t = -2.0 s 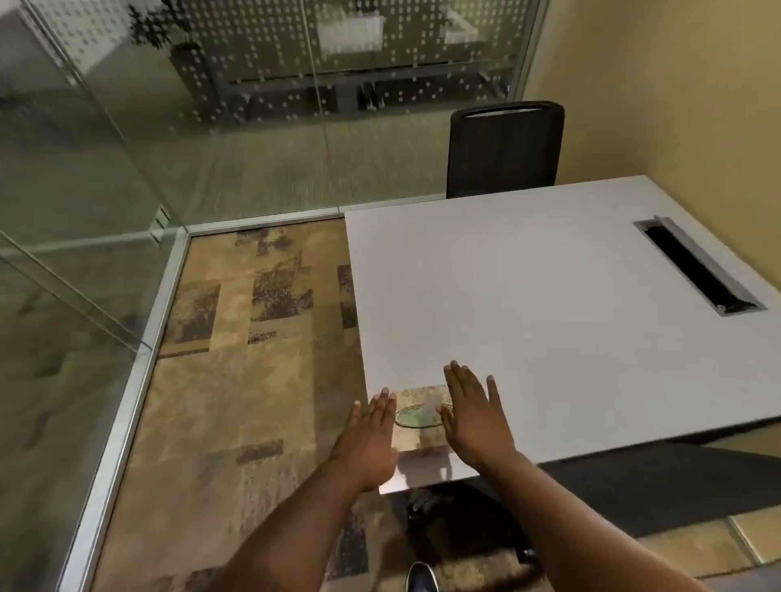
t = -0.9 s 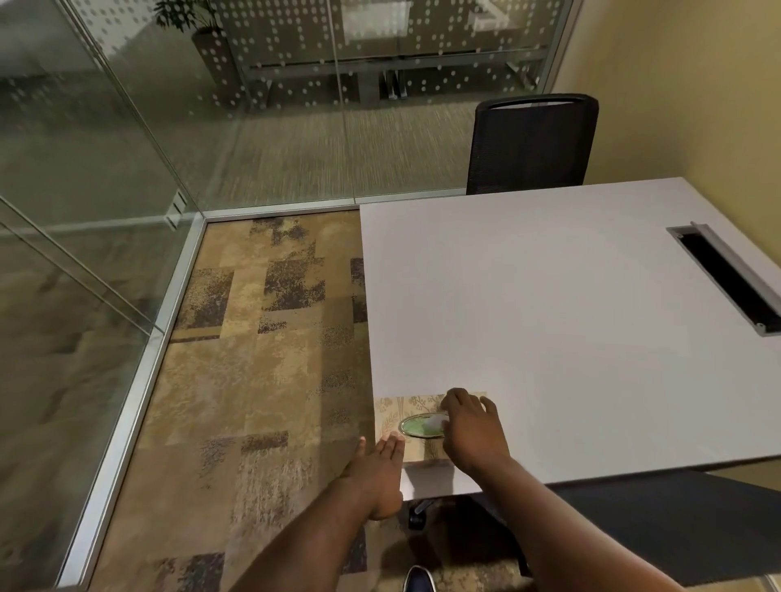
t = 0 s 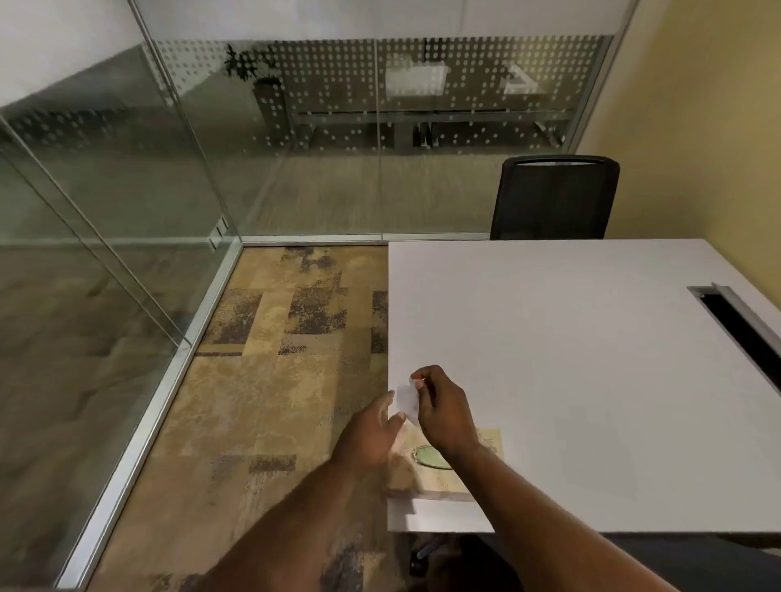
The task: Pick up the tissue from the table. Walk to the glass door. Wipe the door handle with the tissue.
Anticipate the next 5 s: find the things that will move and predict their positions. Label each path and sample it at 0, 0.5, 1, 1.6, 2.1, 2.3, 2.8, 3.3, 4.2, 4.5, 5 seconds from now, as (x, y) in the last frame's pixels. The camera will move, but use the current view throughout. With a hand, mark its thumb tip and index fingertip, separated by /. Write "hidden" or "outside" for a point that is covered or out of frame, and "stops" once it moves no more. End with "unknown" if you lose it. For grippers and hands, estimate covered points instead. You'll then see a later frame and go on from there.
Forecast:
white paper tissue: (406, 399) (289, 376) outside outside outside outside outside outside outside outside outside
left hand: (402, 413)/(396, 393) (279, 383)/(279, 395) outside outside unknown
right hand: (421, 382)/(413, 382) (302, 346)/(291, 349) (50, 398)/(28, 406) outside outside outside outside outside outside outside outside

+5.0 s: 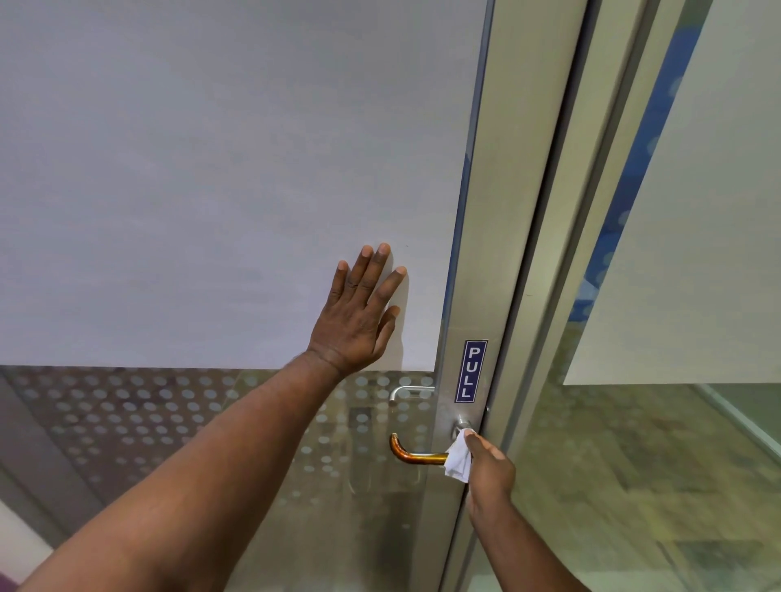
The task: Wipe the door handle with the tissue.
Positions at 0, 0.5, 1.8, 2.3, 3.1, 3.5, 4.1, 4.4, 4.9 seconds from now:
white paper tissue: (459, 456) (453, 452) (409, 469) (409, 475) (400, 453) (384, 444) (387, 434) (412, 430) (400, 426)
right hand: (463, 439)/(461, 443) (464, 436)/(452, 437) (415, 453)/(412, 459) (411, 462)/(408, 468) (405, 478)/(398, 465) (390, 463)/(384, 453) (390, 431)/(388, 430) (419, 426)/(414, 421) (408, 436)/(396, 412)

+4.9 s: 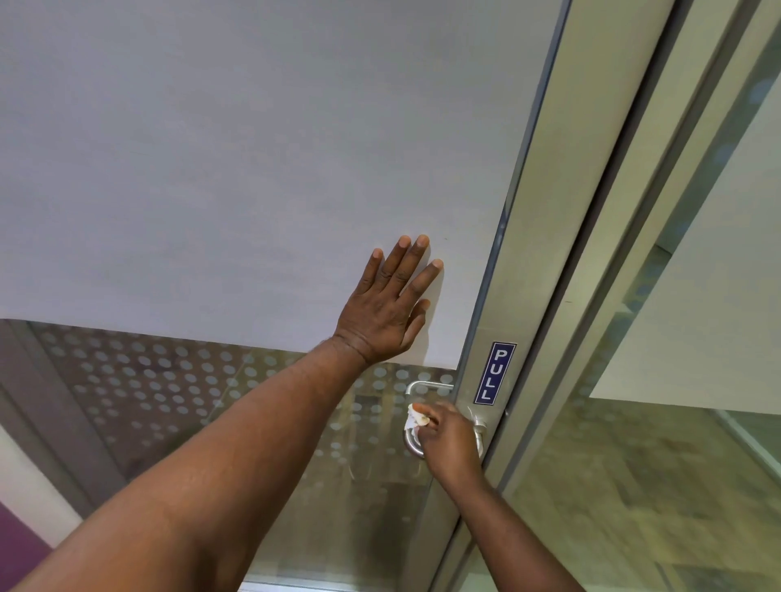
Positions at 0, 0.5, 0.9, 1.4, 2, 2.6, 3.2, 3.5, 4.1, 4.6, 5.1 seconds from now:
white paper tissue: (416, 421) (406, 434) (419, 444) (473, 446) (476, 442) (462, 460) (421, 441) (413, 432) (398, 438) (421, 476) (422, 480)
right hand: (424, 432)/(413, 406) (411, 431)/(406, 429) (432, 452)/(417, 442) (479, 464)/(472, 450) (486, 455)/(473, 436) (462, 477)/(464, 460) (410, 468)/(419, 447) (400, 458)/(407, 433) (397, 460)/(394, 443) (420, 477)/(418, 478) (414, 489)/(420, 476)

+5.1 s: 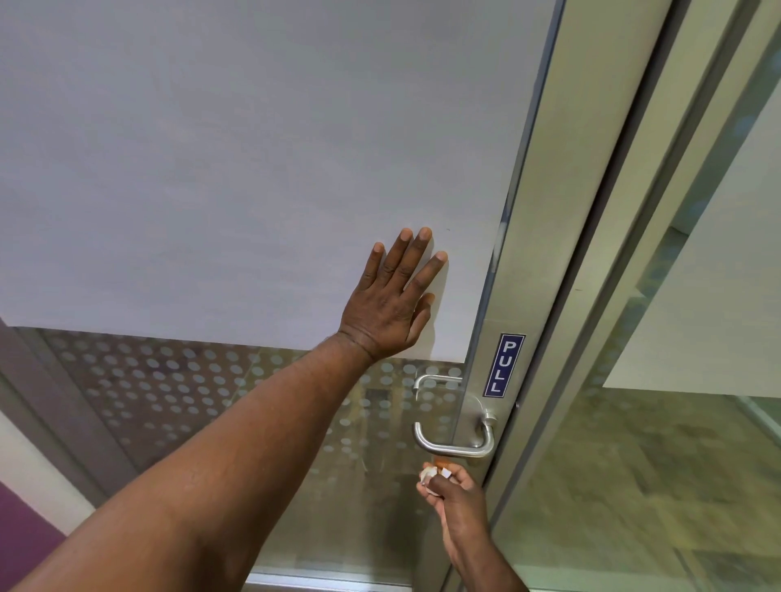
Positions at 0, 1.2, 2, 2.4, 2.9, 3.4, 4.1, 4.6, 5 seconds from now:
white paper tissue: (433, 475) (423, 467) (407, 439) (411, 442) (454, 461) (497, 452) (491, 448) (502, 452) (486, 422)
right hand: (426, 483)/(431, 471) (424, 477)/(423, 469) (397, 453)/(408, 424) (404, 460)/(414, 433) (451, 472)/(462, 463) (489, 459)/(498, 441) (490, 459)/(488, 436) (504, 462)/(506, 435) (496, 449)/(483, 415)

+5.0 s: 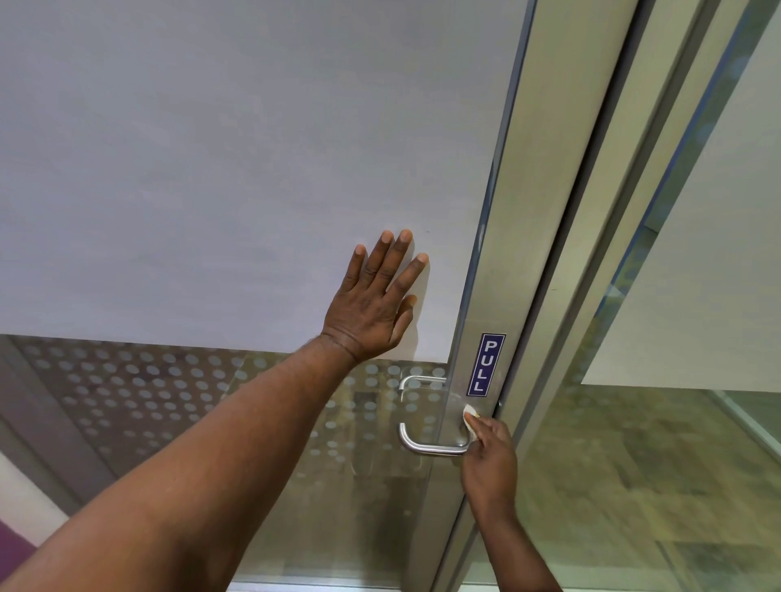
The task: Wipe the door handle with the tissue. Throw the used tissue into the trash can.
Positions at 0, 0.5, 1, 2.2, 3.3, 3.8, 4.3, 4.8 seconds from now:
white paper tissue: (470, 421) (476, 424) (473, 461) (480, 456) (435, 424) (379, 433) outside outside
left hand: (408, 294)/(419, 246) (408, 294)/(418, 245) (407, 293)/(417, 245) (408, 294)/(417, 245) (421, 392)/(424, 363) (377, 452)/(365, 420) outside/(141, 585) outside
right hand: (480, 447)/(466, 414) (481, 446)/(473, 411) (468, 459)/(472, 437) (473, 468)/(480, 444) (434, 444)/(432, 413) (382, 460)/(381, 425) outside/(155, 567) outside

